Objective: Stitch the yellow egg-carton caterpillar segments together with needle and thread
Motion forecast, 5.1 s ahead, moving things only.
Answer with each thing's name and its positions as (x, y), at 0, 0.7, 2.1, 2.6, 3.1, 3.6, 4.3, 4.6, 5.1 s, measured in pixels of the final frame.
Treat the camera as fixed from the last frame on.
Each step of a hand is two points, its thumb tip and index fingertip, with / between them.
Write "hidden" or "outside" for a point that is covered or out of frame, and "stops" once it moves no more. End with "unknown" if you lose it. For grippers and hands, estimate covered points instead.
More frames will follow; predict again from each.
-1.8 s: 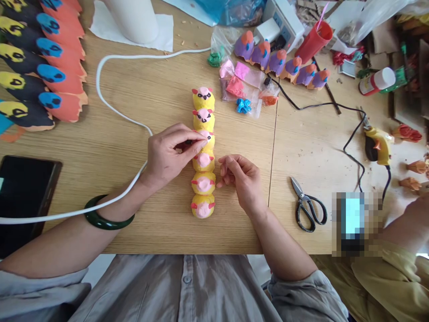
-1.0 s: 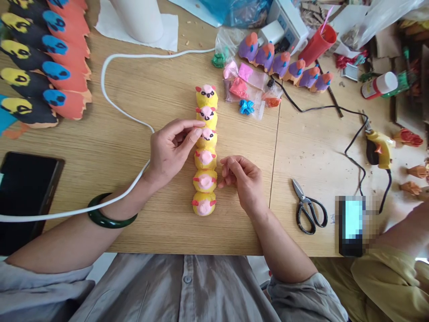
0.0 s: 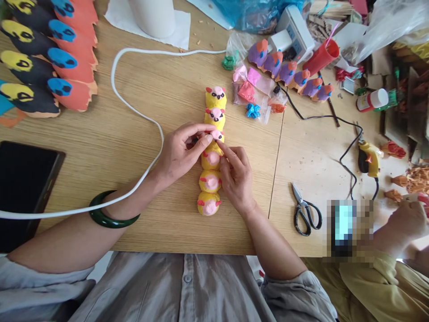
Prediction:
left hand: (218, 135)/(219, 133) (217, 136)/(218, 133) (186, 188)/(191, 182) (170, 206)/(173, 196) (171, 204)/(175, 202) (183, 210)/(178, 203) (184, 202)/(193, 195) (193, 208)/(203, 201) (198, 206)/(198, 211)
right hand: (224, 158)/(213, 141) (225, 157)/(213, 144) (236, 155)/(230, 150) (240, 155)/(233, 149) (232, 161)/(223, 156) (229, 166)/(221, 162) (231, 169)/(222, 163) (207, 198)/(194, 191) (202, 201)/(191, 201)

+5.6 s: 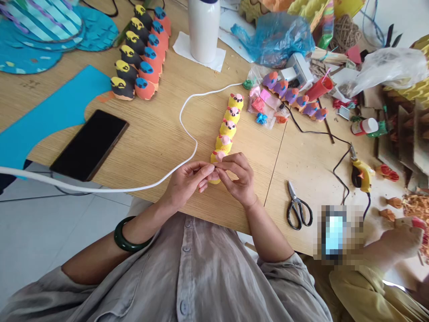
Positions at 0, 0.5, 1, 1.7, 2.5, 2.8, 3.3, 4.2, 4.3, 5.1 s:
small piece of black clay: (215, 166) (218, 166) (220, 164) (219, 164) (238, 155) (237, 156) (229, 161) (226, 160) (226, 160) hidden
left hand: (216, 166)/(213, 174) (221, 163)/(215, 173) (222, 163)/(217, 172) (220, 164)/(215, 171) (205, 161)/(205, 159) (218, 165)/(217, 162) (228, 163)/(230, 162) (222, 160)/(225, 160) (223, 161)/(226, 160) (205, 162)/(209, 160)
right hand: (216, 170)/(211, 167) (218, 169)/(216, 165) (220, 167)/(218, 165) (220, 167)/(218, 168) (239, 151)/(235, 159) (237, 152)/(234, 159) (231, 155)/(229, 169) (229, 156)/(224, 168) (228, 158)/(224, 168) (238, 149)/(234, 162)

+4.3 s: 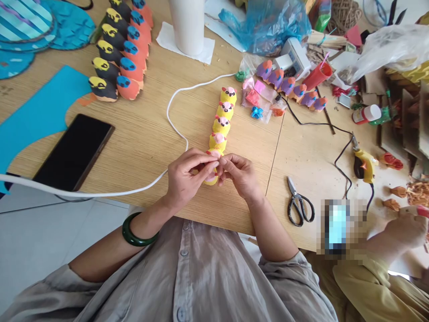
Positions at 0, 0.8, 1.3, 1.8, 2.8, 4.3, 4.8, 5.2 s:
small piece of black clay: (220, 159) hidden hidden hidden (234, 150) (233, 145) stops
left hand: (216, 161)/(219, 160) (198, 163)/(203, 160) (198, 163)/(203, 160) (201, 168)/(205, 164) (230, 158)/(232, 150) (229, 149)/(231, 143) (227, 149)/(230, 146) (225, 147)/(229, 140)
right hand: (220, 158)/(218, 167) (231, 147)/(229, 160) (230, 148)/(230, 153) (231, 147)/(230, 154) (235, 144)/(232, 160) (234, 147)/(234, 147) stops

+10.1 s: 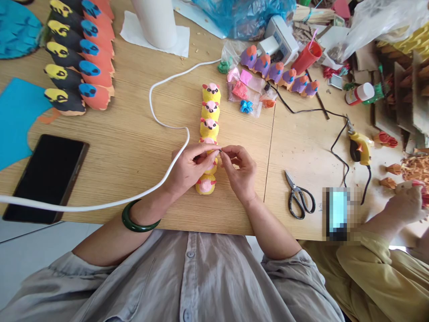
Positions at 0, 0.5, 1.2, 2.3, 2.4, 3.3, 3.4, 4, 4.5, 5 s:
yellow egg-carton caterpillar strip: (208, 138) (208, 138) (208, 138) (209, 139) (209, 140) (213, 145) stops
left hand: (217, 154)/(220, 149) (218, 152)/(220, 150) (217, 152)/(219, 152) (215, 144)/(217, 152) (205, 137)/(211, 139) (216, 145)/(212, 128) (216, 145)/(212, 129) (217, 148)/(213, 131) (222, 160)/(224, 157) (219, 154)/(221, 153)
right hand: (220, 152)/(219, 153) (220, 151)/(221, 155) (221, 149)/(222, 154) (227, 150)/(225, 153) (233, 146)/(231, 153) (234, 141)/(232, 156) (232, 142)/(233, 153) (236, 141)/(236, 152) (223, 148)/(226, 166) (230, 144)/(223, 161)

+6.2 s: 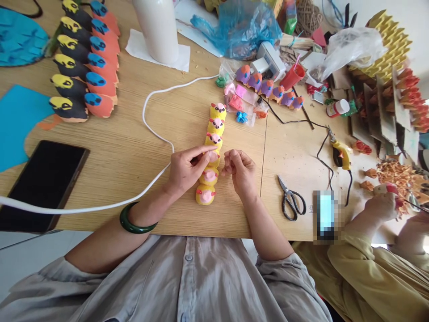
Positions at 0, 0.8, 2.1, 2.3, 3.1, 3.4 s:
left hand: (211, 151)/(217, 148) (209, 150)/(215, 147) (210, 150)/(214, 147) (209, 149)/(214, 148) (210, 150)/(215, 148) (224, 165)/(223, 158)
right hand: (231, 148)/(225, 155) (229, 150)/(226, 157) (228, 148)/(227, 163) (229, 148)/(228, 163) (230, 146)/(229, 165) (225, 151)/(226, 170)

